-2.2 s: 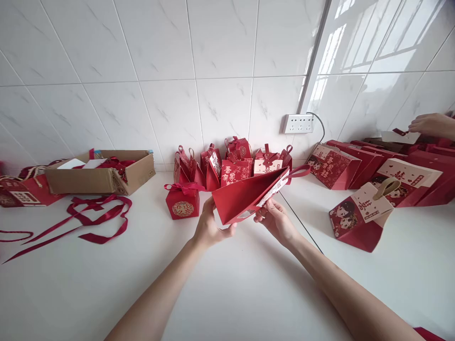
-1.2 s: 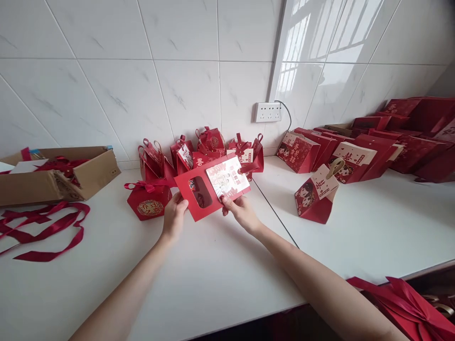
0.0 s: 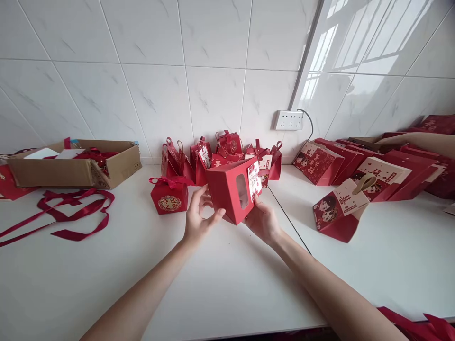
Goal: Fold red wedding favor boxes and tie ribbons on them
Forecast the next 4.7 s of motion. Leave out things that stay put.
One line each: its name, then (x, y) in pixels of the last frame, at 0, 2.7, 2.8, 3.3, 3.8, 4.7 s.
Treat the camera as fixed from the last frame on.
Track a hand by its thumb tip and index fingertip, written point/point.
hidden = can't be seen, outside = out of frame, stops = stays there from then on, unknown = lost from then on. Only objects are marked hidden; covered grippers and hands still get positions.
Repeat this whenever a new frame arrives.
red favor box with window and white label: (235, 189) (240, 213) (243, 214) (230, 196) (229, 194) (239, 199)
left hand: (225, 208)/(211, 186) (225, 245)/(209, 194) (228, 246)/(210, 197) (218, 205)/(204, 178) (210, 194)/(204, 181) (224, 220)/(212, 185)
right hand: (252, 192)/(241, 190) (256, 209)/(250, 198) (255, 207)/(249, 194) (253, 189)/(239, 190) (253, 189)/(242, 190) (250, 203)/(251, 194)

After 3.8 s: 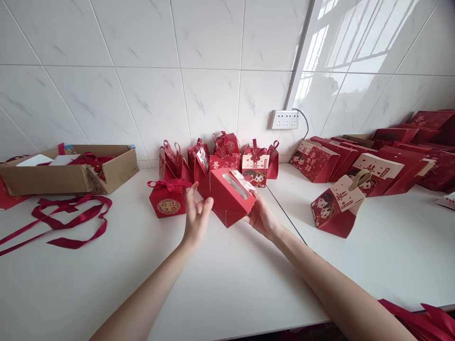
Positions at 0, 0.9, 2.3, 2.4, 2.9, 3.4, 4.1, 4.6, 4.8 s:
red favor box with window and white label: (228, 195) (238, 200) (235, 187) (235, 188) (236, 187) (235, 195) (232, 199) (245, 203) (246, 209)
left hand: (209, 196)/(202, 183) (224, 221)/(210, 187) (220, 214)/(210, 188) (220, 211)/(210, 190) (215, 199)/(213, 193) (221, 215)/(210, 191) (218, 217)/(209, 190) (227, 226)/(214, 192) (232, 231)/(217, 194)
right hand: (252, 189)/(240, 191) (249, 204)/(250, 194) (252, 198)/(247, 191) (252, 197)/(246, 189) (249, 197)/(246, 195) (249, 200)/(246, 195) (246, 205)/(247, 198) (256, 209)/(252, 199) (257, 203)/(248, 193)

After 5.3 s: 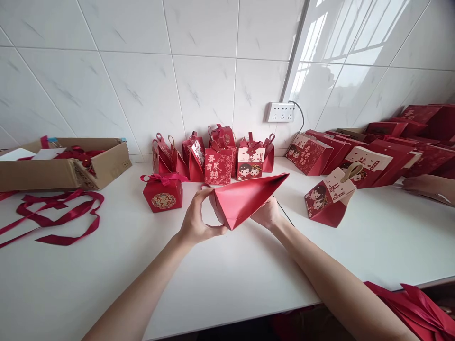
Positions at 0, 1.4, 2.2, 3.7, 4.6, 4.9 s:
red favor box with window and white label: (243, 199) (233, 203) (234, 201) (243, 197) (231, 199) (234, 187)
left hand: (230, 225)/(212, 191) (221, 219)/(210, 189) (220, 218)/(210, 191) (221, 208)/(212, 209) (200, 190)/(216, 194) (223, 208)/(217, 187)
right hand: (251, 195)/(243, 186) (252, 205)/(244, 192) (252, 205)/(248, 200) (249, 182)/(244, 193) (252, 182)/(243, 189) (258, 184)/(251, 177)

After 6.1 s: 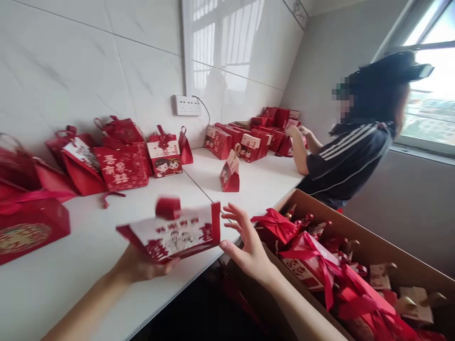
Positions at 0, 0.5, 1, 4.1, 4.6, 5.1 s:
red favor box with window and white label: (178, 229) (183, 234) (335, 207) hidden hidden hidden
right hand: (220, 243)/(226, 208) (212, 266)/(199, 243) (338, 221)/(350, 218) (292, 218)/(288, 214) unknown

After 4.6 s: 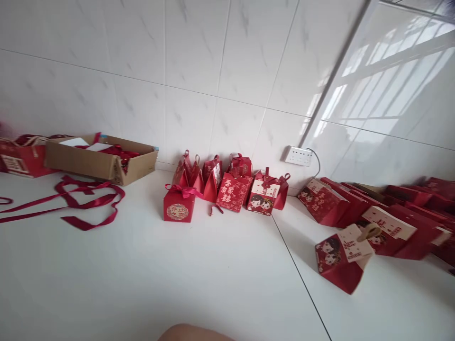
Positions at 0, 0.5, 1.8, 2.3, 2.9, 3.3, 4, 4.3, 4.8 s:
cartoon couple favor box with gold ribbon loop: (343, 259) (343, 259) (235, 245) (240, 255) (240, 259) (241, 258) (240, 260) (263, 217) (264, 220)

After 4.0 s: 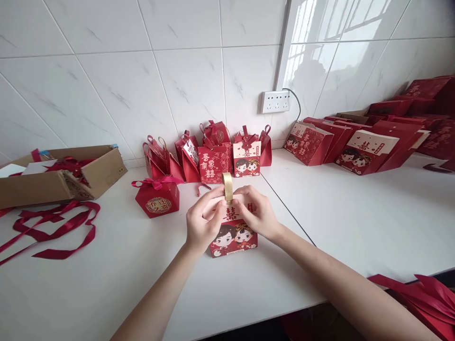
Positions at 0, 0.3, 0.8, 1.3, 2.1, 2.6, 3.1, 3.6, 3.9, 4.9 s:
cartoon couple favor box with gold ribbon loop: (232, 230) (249, 181) (249, 184) (231, 187) (227, 175) (229, 186) (241, 182) (238, 203) (237, 216) (230, 227)
left hand: (225, 201)/(225, 186) (233, 204)/(223, 186) (227, 206)/(215, 180) (236, 213)/(207, 176) (203, 185)/(209, 183) (209, 184)/(217, 188) (222, 194)/(231, 198) (230, 205)/(232, 195) (233, 206)/(232, 202) (228, 201)/(228, 208)
right hand: (235, 201)/(235, 200) (277, 165)/(275, 172) (272, 174)/(265, 168) (247, 179)/(240, 183) (251, 178)/(248, 187) (252, 176)/(254, 193) (270, 168)/(265, 177) (258, 176)/(256, 180) (241, 191)/(246, 188) (232, 203)/(236, 205)

